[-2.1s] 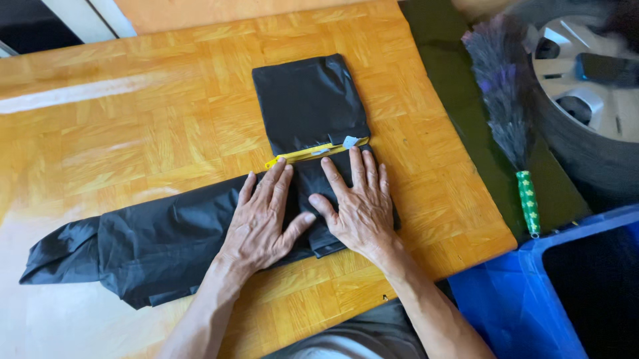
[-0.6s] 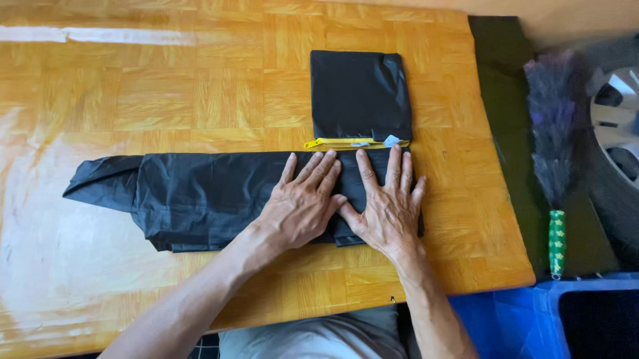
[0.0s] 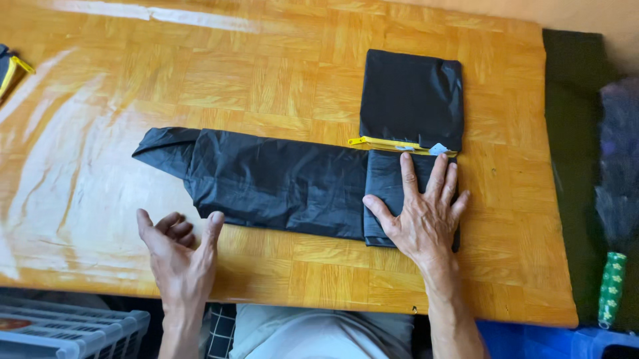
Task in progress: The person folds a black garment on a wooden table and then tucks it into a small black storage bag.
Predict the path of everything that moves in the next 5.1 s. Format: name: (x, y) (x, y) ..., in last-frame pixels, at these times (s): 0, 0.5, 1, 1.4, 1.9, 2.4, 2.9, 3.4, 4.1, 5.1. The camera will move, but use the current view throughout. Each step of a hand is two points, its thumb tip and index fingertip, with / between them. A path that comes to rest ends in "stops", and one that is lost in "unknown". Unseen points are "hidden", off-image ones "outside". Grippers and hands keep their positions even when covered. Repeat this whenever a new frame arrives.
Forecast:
black garment: (300, 186) (300, 193) (310, 189) (350, 200) (359, 195) stops
left hand: (221, 219)/(138, 209) (254, 185)/(236, 180) (262, 183)/(242, 178) (281, 207)/(295, 166) (288, 211)/(325, 177) (349, 187)/(353, 164) (349, 193)/(352, 170) (358, 196)/(357, 171) (357, 197)/(365, 174) (368, 231)/(381, 183)
right hand: (368, 201)/(406, 156) (368, 201)/(407, 156) (370, 200)/(409, 156) (366, 202)/(408, 158) (366, 203)/(406, 157) (365, 202)/(408, 157) (358, 216)/(415, 152) (358, 220)/(415, 152) (365, 211)/(416, 150) (388, 191)/(413, 151)

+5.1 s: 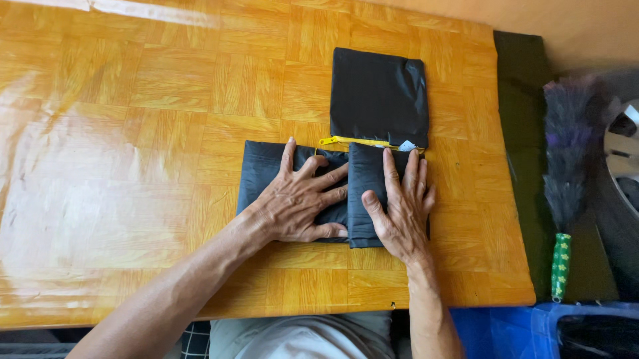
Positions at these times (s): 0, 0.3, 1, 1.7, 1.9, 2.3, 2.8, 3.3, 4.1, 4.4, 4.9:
black garment: (337, 193) (337, 194) (336, 193) (334, 193) (334, 193) (334, 195) (334, 195) (333, 194) (335, 192) (329, 193) (306, 191)
left hand: (347, 234)/(357, 184) (348, 236)/(352, 167) (339, 231)/(352, 171) (338, 234)/(353, 163) (346, 253)/(350, 151) (350, 222)/(357, 165) (347, 222)/(353, 166) (347, 220)/(351, 165) (335, 208)/(336, 169) (321, 195)/(333, 166) (294, 180)/(291, 165)
right hand: (364, 192)/(386, 151) (363, 190)/(386, 150) (361, 192)/(384, 151) (357, 192)/(381, 152) (349, 196)/(377, 153) (341, 200)/(372, 156) (341, 199)/(377, 154) (346, 196)/(400, 152) (370, 242)/(398, 268) (334, 223)/(356, 209) (320, 230)/(330, 258)

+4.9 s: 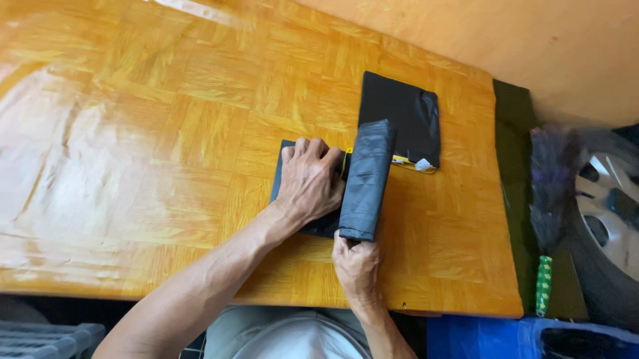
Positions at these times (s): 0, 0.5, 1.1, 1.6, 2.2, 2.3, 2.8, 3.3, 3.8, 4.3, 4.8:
black garment: (341, 189) (327, 188) (315, 187) (315, 188) (355, 195) (353, 188) (359, 182) (353, 179) (367, 181) (348, 186) (344, 169)
left hand: (334, 178)/(333, 164) (313, 199)/(316, 172) (289, 194)/(294, 173) (309, 168)/(264, 138) (333, 216)/(318, 141) (340, 204)/(328, 146) (341, 192)/(325, 159) (337, 196)/(317, 169) (337, 190)/(317, 176) (340, 197)/(324, 172) (328, 179)/(305, 152)
right hand: (343, 229)/(351, 256) (338, 235)/(348, 187) (321, 172)/(336, 150) (303, 177)/(317, 140) (354, 217)/(376, 173) (359, 206)/(376, 180) (371, 197)/(414, 181) (315, 195)/(323, 156) (301, 191)/(327, 148) (325, 210)/(359, 162) (401, 190)/(435, 165)

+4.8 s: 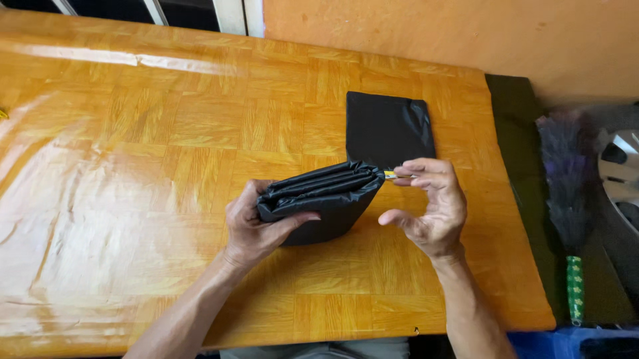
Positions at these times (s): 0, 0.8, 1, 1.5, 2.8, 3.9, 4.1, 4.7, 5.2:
black garment: (321, 201) (336, 225) (338, 224) (337, 186) (316, 212) (317, 218) (314, 216) (312, 210) (316, 224)
left hand: (307, 212)/(281, 189) (327, 226)/(301, 201) (326, 220)/(302, 196) (299, 254)/(324, 201) (308, 190)/(291, 171) (350, 255)/(324, 176) (347, 275)/(324, 176) (310, 213)/(286, 164) (312, 189)/(257, 143)
right hand: (381, 218)/(415, 187) (364, 211)/(375, 191) (373, 210)/(381, 180) (306, 257)/(339, 159) (357, 175)/(362, 158) (330, 165)/(334, 166) (331, 166)/(343, 164) (340, 192)/(355, 165) (333, 170)/(351, 167)

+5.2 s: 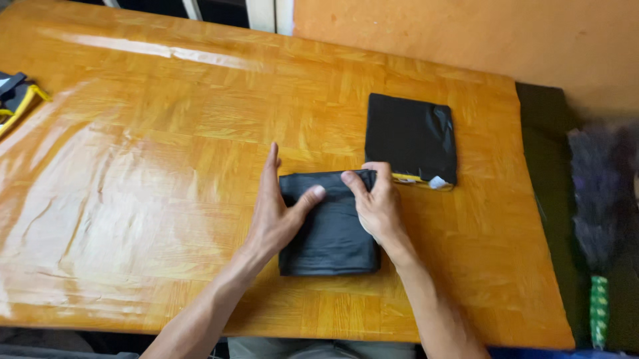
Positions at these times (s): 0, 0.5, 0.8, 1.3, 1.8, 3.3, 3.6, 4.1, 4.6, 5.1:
black garment: (327, 223) (333, 221) (331, 220) (331, 220) (344, 221) (376, 215) (381, 215) (385, 210) (390, 206) (388, 205)
black storage pouch with yellow zipper: (410, 141) (410, 141) (410, 141) (410, 141) (410, 141) (362, 126) (356, 127) (354, 124) (349, 124) (386, 120)
left hand: (325, 188)/(273, 141) (353, 241)/(349, 193) (341, 239)/(349, 193) (351, 240)/(348, 192) (361, 248)/(357, 188) (346, 156)/(344, 160) (341, 163)/(348, 159) (334, 159)/(336, 161) (330, 160)/(337, 157) (368, 171)/(379, 145)
right hand: (347, 170)/(365, 168) (347, 174)/(362, 160) (314, 210)/(343, 178) (351, 192)/(374, 174) (339, 203)/(354, 176) (385, 195)/(385, 179) (391, 192)/(393, 172) (396, 188)/(399, 162) (402, 189)/(404, 160) (395, 184)/(409, 161)

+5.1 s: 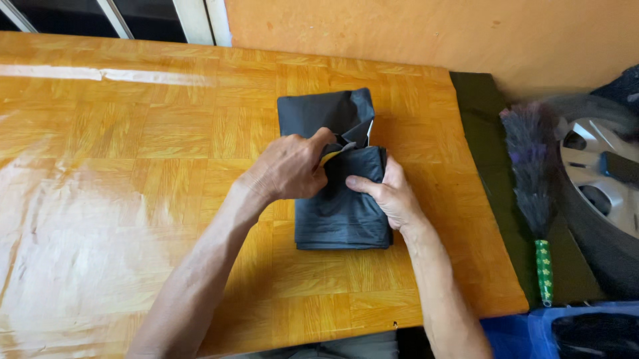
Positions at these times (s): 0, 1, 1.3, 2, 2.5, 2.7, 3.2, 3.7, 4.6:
black garment: (342, 201) (332, 179) (331, 179) (322, 179) (320, 181) (317, 180) (307, 150) (308, 146) (312, 150)
black storage pouch with yellow zipper: (326, 120) (292, 95) (279, 93) (273, 91) (266, 99) (259, 100) (299, 54) (302, 68) (322, 69)
left hand: (318, 171)/(325, 145) (310, 132)/(312, 122) (303, 125)/(304, 122) (301, 119)/(303, 116) (303, 125)/(301, 128) (313, 127)/(312, 134) (294, 120)/(234, 77) (306, 135)/(260, 89) (305, 150)/(286, 103)
right hand: (346, 181)/(357, 156) (315, 149)/(327, 119) (312, 152)/(317, 124) (307, 152)/(318, 128) (308, 149)/(318, 134) (314, 141)/(321, 132) (330, 110)/(356, 103) (321, 122)/(346, 104) (350, 133)/(425, 65)

